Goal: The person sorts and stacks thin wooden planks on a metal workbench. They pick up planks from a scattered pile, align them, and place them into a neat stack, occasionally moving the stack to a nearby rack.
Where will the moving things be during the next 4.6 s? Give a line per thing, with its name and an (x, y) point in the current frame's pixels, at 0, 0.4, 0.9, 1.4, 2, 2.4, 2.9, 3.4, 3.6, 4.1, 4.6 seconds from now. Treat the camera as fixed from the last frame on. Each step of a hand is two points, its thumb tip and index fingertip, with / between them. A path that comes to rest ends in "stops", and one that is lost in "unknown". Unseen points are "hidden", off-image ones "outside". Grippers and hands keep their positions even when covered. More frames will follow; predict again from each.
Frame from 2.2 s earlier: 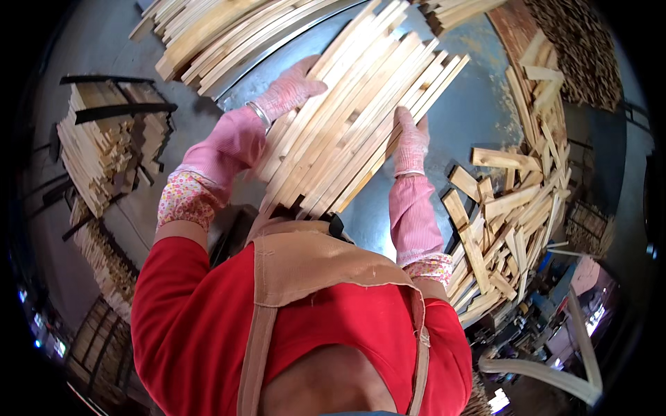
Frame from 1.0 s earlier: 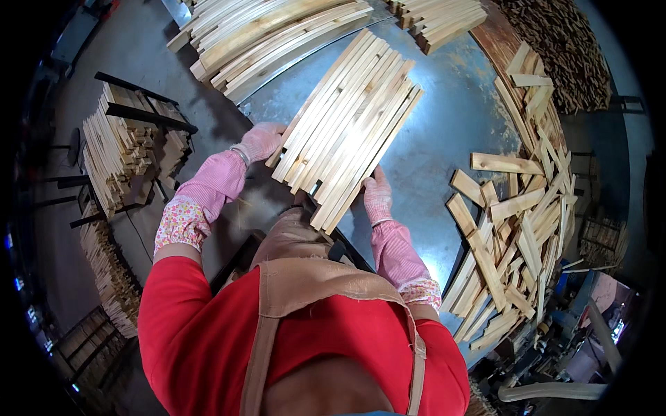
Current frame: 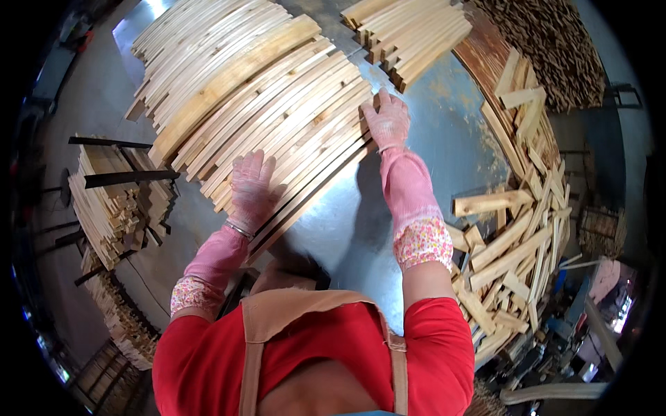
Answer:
bundle of wooden planks: (297, 146) (262, 179) (262, 179) (293, 154) (280, 140) stops
thin wooden plank: hidden (303, 140) (271, 133) hidden hidden hidden hidden hidden hidden hidden hidden
pale wooden plank: hidden hidden hidden hidden (496, 253) (479, 244) (471, 231) (480, 240) (469, 243) (456, 238) (405, 223)
pale flat wooden plank: hidden hidden hidden hidden (526, 266) (531, 263) (492, 238) (499, 247) (485, 250) (471, 244) (416, 228)
long wooden plank: hidden hidden hidden hidden (536, 230) (536, 230) (536, 230) (525, 238) (501, 259) (475, 255) (425, 241)
wide wooden plank: hidden hidden hidden hidden hidden (509, 251) (509, 251) (509, 251) (509, 251) (493, 240) (435, 234)
left hand: (281, 188)/(273, 161) (281, 171)/(276, 159) (255, 132)/(275, 102) (196, 106)/(187, 79) (434, 253)/(431, 232) (454, 275)/(445, 265) (446, 266)/(441, 266) (455, 274)/(454, 267) (450, 267)/(448, 267) (431, 263)/(434, 266) (370, 254)/(379, 244)
right hand: (369, 104)/(384, 91) (367, 80)/(379, 69) (306, 118)/(313, 92) (297, 201)/(325, 175) (451, 270)/(457, 265) (496, 281)/(505, 281) (472, 280)/(470, 274) (505, 257)/(514, 250) (468, 274)/(467, 263) (487, 246)/(485, 233) (426, 240)/(426, 225)

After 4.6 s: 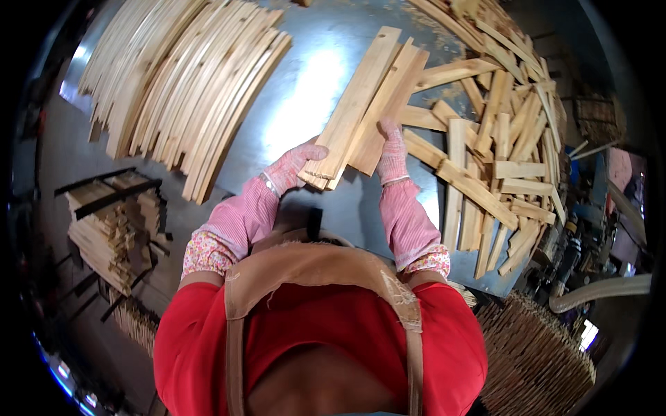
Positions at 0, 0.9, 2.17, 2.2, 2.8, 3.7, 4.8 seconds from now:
pale wooden plank: (352, 109) (275, 104) hidden hidden hidden hidden hidden
pale flat wooden plank: (356, 102) (280, 101) hidden hidden hidden hidden hidden
long wooden plank: (373, 112) (287, 102) hidden hidden hidden hidden hidden
wide wooden plank: (390, 109) (293, 116) hidden hidden hidden hidden hidden
knotty wooden plank: (453, 72) (453, 72) (468, 71) (462, 71) (390, 67) (203, 78) hidden
light wooden plank: hidden hidden (509, 58) (509, 58) (509, 59) (274, 87) (282, 93)
left hand: (323, 150)/(338, 144) (242, 189)/(237, 161) (314, 144)/(311, 113) (330, 136)/(328, 106) (371, 105)/(368, 100) (246, 136)/(249, 126) (230, 66)/(216, 43)
right hand: (385, 121)/(384, 110) (275, 150)/(273, 140) (419, 77)/(449, 77) (418, 79)/(448, 78) (491, 52)/(489, 53) (284, 123)/(273, 127) (489, 172)/(484, 175)

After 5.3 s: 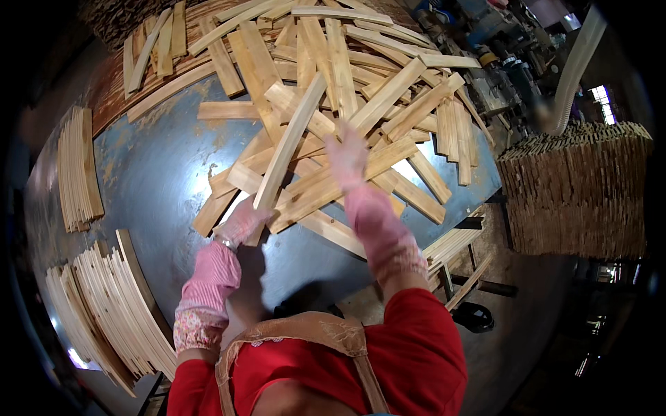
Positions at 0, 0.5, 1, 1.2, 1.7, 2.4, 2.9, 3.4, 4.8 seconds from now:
whitish wooden plank: (288, 146) (313, 134) (297, 142) (250, 154) (198, 201) (145, 302) (148, 285) (148, 285) hidden
yellowish wooden plank: (385, 99) (362, 140) (313, 160) (273, 173) (215, 208) (147, 301) (151, 286) (153, 298) (151, 282)
tan wooden plank: (423, 106) (423, 106) (433, 104) (438, 119) (243, 201) (174, 290) (176, 283) (175, 276) (168, 274)
left hand: (272, 214)/(268, 202) (305, 197)/(303, 191) (301, 232)/(291, 214) (271, 246)/(262, 230) (243, 274)/(230, 257) (203, 349)/(184, 343) (201, 343)/(187, 331) (184, 348)/(174, 329) (203, 345)/(185, 327)
right hand: (327, 136)/(341, 125) (355, 171)/(349, 156) (402, 114)/(424, 112) (429, 133)/(429, 123) (265, 249)/(259, 219) (200, 316)/(195, 300) (204, 298)/(204, 299) (199, 290)/(198, 292) (185, 296)/(194, 283)

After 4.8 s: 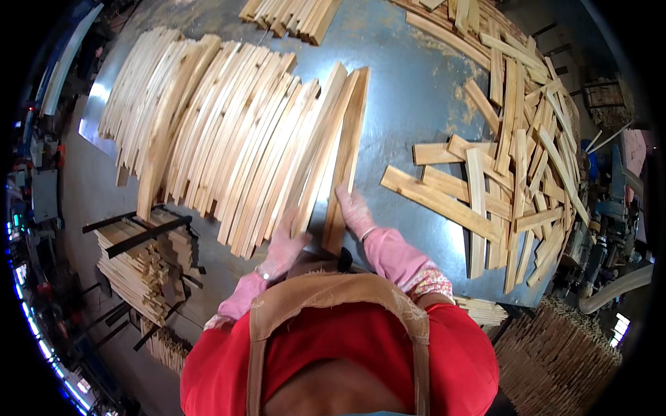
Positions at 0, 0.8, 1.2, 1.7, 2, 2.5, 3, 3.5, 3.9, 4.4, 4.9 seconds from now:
golden wooden plank: (439, 203) (443, 202) (415, 145) (360, 142) (322, 148) hidden hidden hidden hidden hidden hidden
whitish flat plank: (477, 208) (477, 208) (477, 208) (468, 188) (448, 178) (342, 143) hidden hidden hidden hidden hidden
tan flat plank: (458, 187) (458, 187) (458, 187) (458, 187) (458, 187) (448, 173) (408, 159) (331, 160) hidden hidden hidden
golden flat plank: hidden hidden hidden (474, 158) (474, 158) (474, 158) (474, 158) (446, 123) (433, 119) (342, 127) hidden
broad wooden plank: hidden hidden hidden hidden hidden hidden hidden hidden (509, 119) (493, 105) (502, 123)
left hand: (308, 240)/(298, 209) (309, 28)/(298, 14) (392, 175)/(388, 160) (328, 188)/(329, 166) (384, 203)/(367, 179) (309, 198)/(298, 181) (397, 194)/(382, 185) (361, 201)/(355, 176) (422, 178)/(409, 171) (359, 170)/(351, 146) (427, 93)/(425, 81)
right hand: (339, 186)/(342, 181) (432, 222)/(447, 199) (423, 197)/(427, 187) (459, 223)/(461, 218) (445, 188)/(437, 178) (464, 196)/(469, 177) (431, 156)/(440, 141) (455, 140)/(458, 118) (464, 68)/(449, 70) (476, 118)/(482, 95) (519, 97)/(496, 98)

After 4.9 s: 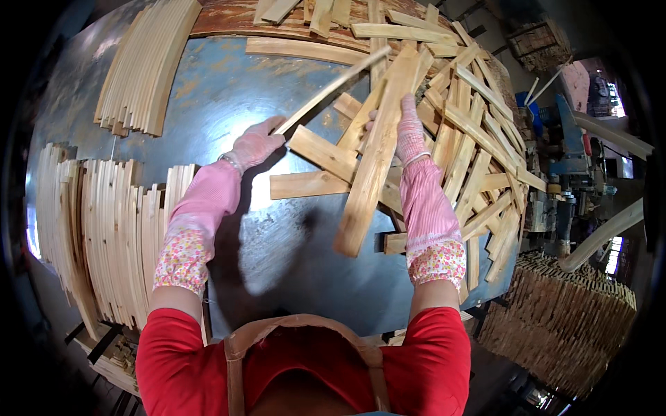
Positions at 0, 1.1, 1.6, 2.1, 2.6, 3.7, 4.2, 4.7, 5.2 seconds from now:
broad wooden plank: (380, 151) (218, 259) hidden hidden hidden hidden hidden hidden hidden
long pale plank: (331, 89) (200, 249) hidden hidden hidden hidden hidden hidden hidden
brownish wooden plank: (338, 161) (303, 183) (220, 245) (217, 241) (217, 241) hidden hidden hidden hidden
smooth tan plank: (317, 184) (317, 184) (317, 184) (295, 169) (286, 182) (227, 257) (227, 257) hidden hidden
long light plank: hidden (408, 107) (408, 107) (408, 107) (383, 65) (276, 234) (270, 223) (229, 231) hidden
long yellowish plank: hidden (360, 123) (360, 123) (360, 123) (360, 123) (360, 123) (360, 123) (360, 123) (303, 164)
flat wooden plank: hidden hidden hidden hidden hidden (382, 267) (382, 267) (382, 267) (370, 261)
left hand: (281, 139)/(281, 120) (230, 326)/(212, 314) (231, 332)/(205, 316) (308, 278)/(304, 261) (300, 236)/(298, 228) (277, 272)/(271, 261) (277, 313)/(270, 290) (250, 309)/(241, 289) (299, 202)/(301, 195)
right hand: (409, 94)/(380, 105) (346, 220)/(353, 205) (240, 274)/(243, 248) (327, 193)/(339, 184) (382, 101)/(420, 96) (295, 213)/(297, 212) (264, 220)/(275, 210) (251, 230)/(254, 202) (303, 203)/(312, 181)

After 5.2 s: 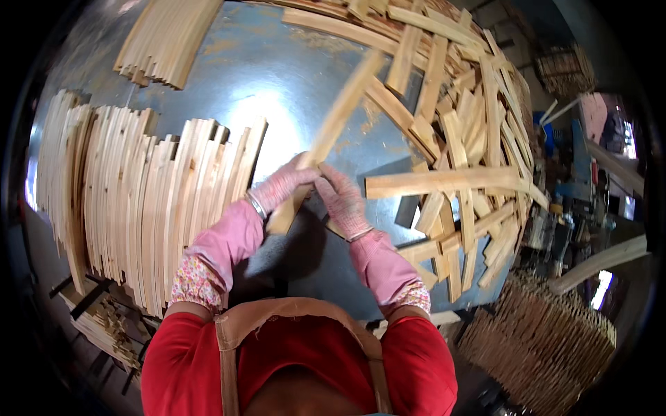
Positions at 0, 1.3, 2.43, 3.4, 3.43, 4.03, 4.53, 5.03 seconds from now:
bundle of wooden planks: (177, 208) (177, 208) (213, 214) (173, 165) (168, 150) (190, 202) (203, 235) (171, 232)
long yellowish plank: (328, 135) (69, 225) (63, 247) stops
flat wooden plank: (375, 244) (319, 200) hidden hidden hidden hidden hidden hidden
left hand: (316, 173)/(318, 168) (69, 226)/(66, 219) (161, 285)/(162, 285) (84, 229)/(88, 185) (75, 228)/(78, 181) (99, 222)/(101, 204) (139, 260)/(141, 246) (97, 235)/(90, 220)
right hand: (320, 175)/(332, 156) (316, 131)/(342, 137) (311, 168)/(316, 167) (347, 135)/(327, 116) (361, 135)/(339, 113) (312, 241)/(317, 209) (287, 261)/(295, 238) (258, 245)/(266, 227)

